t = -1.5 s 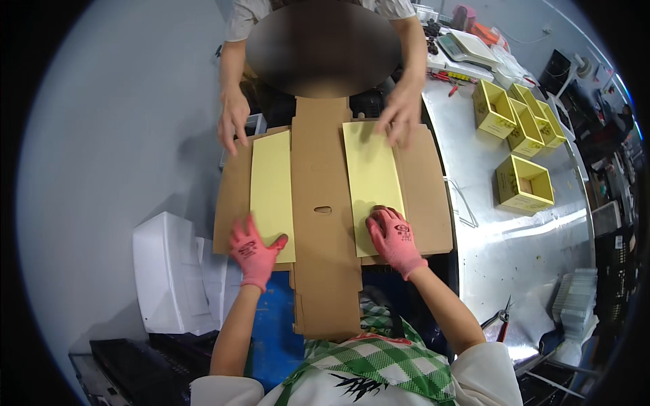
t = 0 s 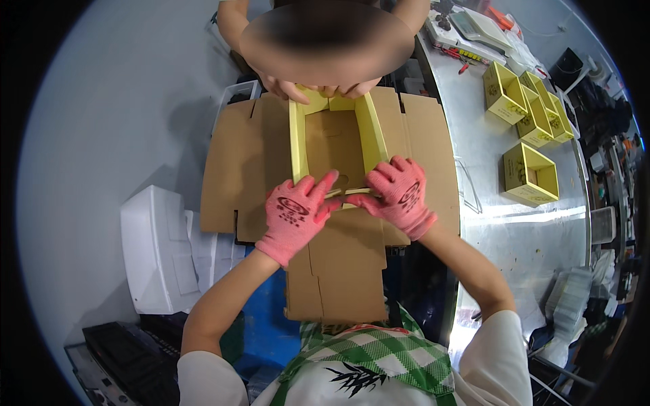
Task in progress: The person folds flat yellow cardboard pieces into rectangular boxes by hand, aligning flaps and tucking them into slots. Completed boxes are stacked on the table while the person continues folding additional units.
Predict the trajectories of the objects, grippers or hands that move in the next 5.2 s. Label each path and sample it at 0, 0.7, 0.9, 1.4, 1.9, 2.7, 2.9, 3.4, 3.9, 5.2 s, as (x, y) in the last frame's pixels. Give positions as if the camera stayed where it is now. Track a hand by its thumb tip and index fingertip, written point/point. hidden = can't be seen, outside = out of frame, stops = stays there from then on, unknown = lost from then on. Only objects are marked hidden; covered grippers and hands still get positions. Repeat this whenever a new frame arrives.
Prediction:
yellow cardboard box: (335, 150) (327, 149) (333, 144) (338, 151) (340, 153) (321, 182) (318, 182) (307, 197) (299, 193) (396, 186)
left hand: (332, 206)/(329, 178) (335, 211)/(315, 194) (328, 201)/(325, 183) (317, 185)/(316, 156) (325, 221)/(308, 200) (331, 241)/(363, 215) (325, 243)/(365, 217) (337, 252)/(366, 223) (329, 250)/(361, 224) (308, 214)/(303, 180)
right hand: (349, 203)/(375, 187) (377, 269)/(362, 252) (376, 195)/(380, 168) (369, 205)/(362, 153) (368, 207)/(364, 191) (358, 211)/(373, 164) (362, 207)/(376, 161) (360, 207)/(372, 162) (356, 209)/(368, 161) (333, 242)/(321, 236)

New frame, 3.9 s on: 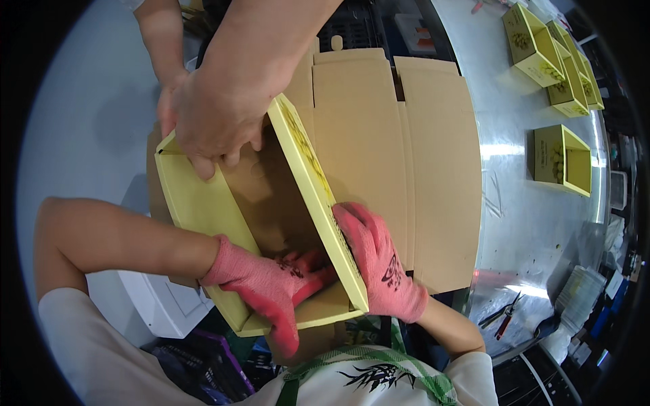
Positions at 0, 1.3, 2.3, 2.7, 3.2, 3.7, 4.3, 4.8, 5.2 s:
yellow cardboard box: (266, 211) (291, 192) (564, 36) stops
yellow cardboard box: hidden hidden (268, 233) (268, 233) (275, 224) (276, 250) (240, 259) (234, 255) (227, 215)
left hand: (291, 354)/(341, 276) (261, 297)/(252, 232) (169, 263)/(183, 217) (208, 204)/(188, 172) (172, 226)/(156, 220) (235, 252)/(193, 239) (270, 255)/(237, 205) (240, 314)/(232, 286) (273, 279)/(253, 247)
right hand: (327, 275)/(337, 209) (295, 342)/(291, 295) (358, 377)/(314, 248) (412, 202)/(442, 157) (459, 236)/(488, 208) (399, 252)/(434, 218) (291, 258)/(280, 210) (374, 310)/(331, 303) (298, 267)/(312, 250)

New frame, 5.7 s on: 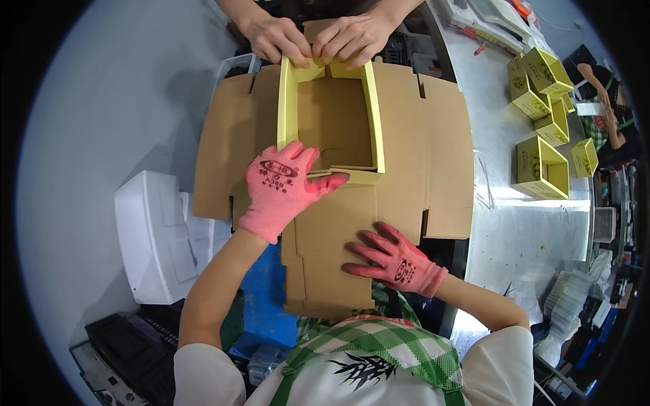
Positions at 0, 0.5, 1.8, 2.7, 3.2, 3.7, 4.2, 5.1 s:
yellow cardboard box: (331, 124) (338, 120) (341, 145) (345, 148) (344, 144) (352, 145) (353, 139) (556, 109)
left hand: (337, 180)/(312, 159) (303, 200)/(300, 151) (360, 249)/(377, 214) (360, 226)/(363, 218) (334, 235)/(273, 169) (262, 196)/(290, 164) (267, 139)/(282, 125) (215, 176)/(198, 176)
right hand: (377, 273)/(350, 265) (370, 169)/(385, 131) (381, 204)/(392, 158) (396, 141)/(409, 123) (333, 243)/(322, 172) (342, 233)/(309, 209) (350, 217)/(327, 205) (452, 199)/(467, 192)

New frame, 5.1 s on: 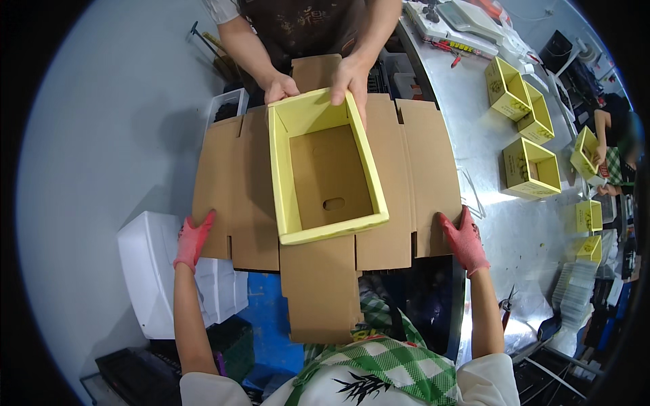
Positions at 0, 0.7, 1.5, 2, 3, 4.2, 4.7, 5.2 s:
yellow cardboard box: (321, 203) (320, 189) (320, 180) (320, 168) (327, 157) (326, 180) stops
left hand: (213, 216)/(197, 215) (269, 234)/(240, 214) (305, 287)/(320, 234) (303, 216)/(298, 200) (290, 205)/(290, 176) (352, 278)/(369, 237) (357, 271)/(371, 242) (341, 266)/(361, 254)
right hand: (440, 217)/(456, 207) (382, 230)/(392, 202) (367, 226)/(345, 199) (385, 230)/(390, 202) (367, 189)/(378, 164) (369, 238)/(376, 188) (360, 237)/(372, 181) (391, 199)/(372, 167)

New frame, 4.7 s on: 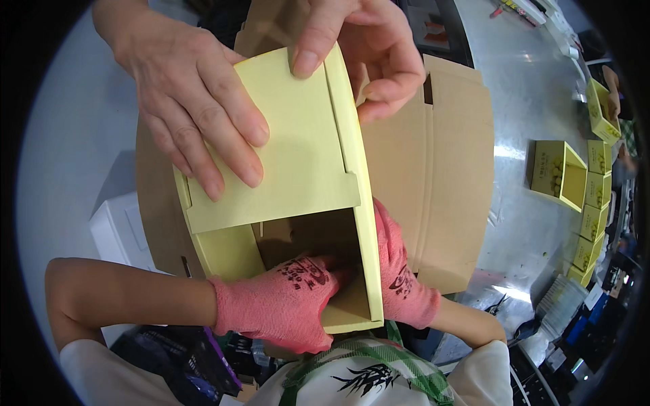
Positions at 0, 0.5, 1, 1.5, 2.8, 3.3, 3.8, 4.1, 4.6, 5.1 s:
yellow cardboard box: (289, 203) (270, 211) (210, 253) (184, 224) (150, 395) hidden hidden hidden hidden hidden
yellow cardboard box: hidden hidden hidden hidden hidden (282, 210) (281, 213) (277, 211) (275, 200) (290, 219)
left hand: (330, 339)/(354, 284) (311, 326)/(339, 294) (298, 323)/(294, 284) (226, 270)/(236, 214) (192, 243)/(191, 204) (181, 232)/(146, 225) (171, 230)/(147, 229) (167, 240)/(138, 234) (208, 228)/(172, 218) (274, 253)/(255, 205)
right hand: (339, 274)/(365, 202) (389, 216)/(368, 174) (317, 330)/(303, 281) (304, 326)/(280, 272) (289, 291)/(272, 266) (459, 230)/(494, 213) (451, 247)/(475, 230) (457, 255)/(491, 237) (384, 263)/(425, 231) (377, 225)/(402, 180)

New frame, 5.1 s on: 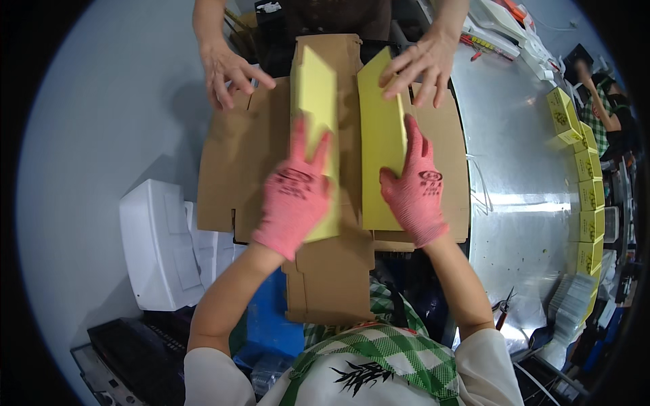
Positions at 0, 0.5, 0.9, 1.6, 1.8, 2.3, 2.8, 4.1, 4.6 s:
yellow cardboard box: (343, 157) (340, 154) (334, 126) (347, 128) (337, 130) (342, 129) (342, 144) (329, 153) (331, 137)
left hand: (324, 191)/(322, 147) (297, 232)/(295, 206) (333, 196)/(331, 158) (320, 196)/(321, 171) (317, 189)/(321, 157) (338, 203)/(331, 175) (364, 247)/(368, 211) (339, 240)/(367, 223) (333, 231)/(324, 193)
right hand: (395, 163)/(407, 132) (398, 231)/(392, 208) (348, 192)/(358, 174) (395, 187)/(393, 173) (385, 159)/(397, 135) (397, 202)/(375, 163) (379, 206)/(395, 154) (437, 142)/(436, 128) (347, 235)/(346, 167)

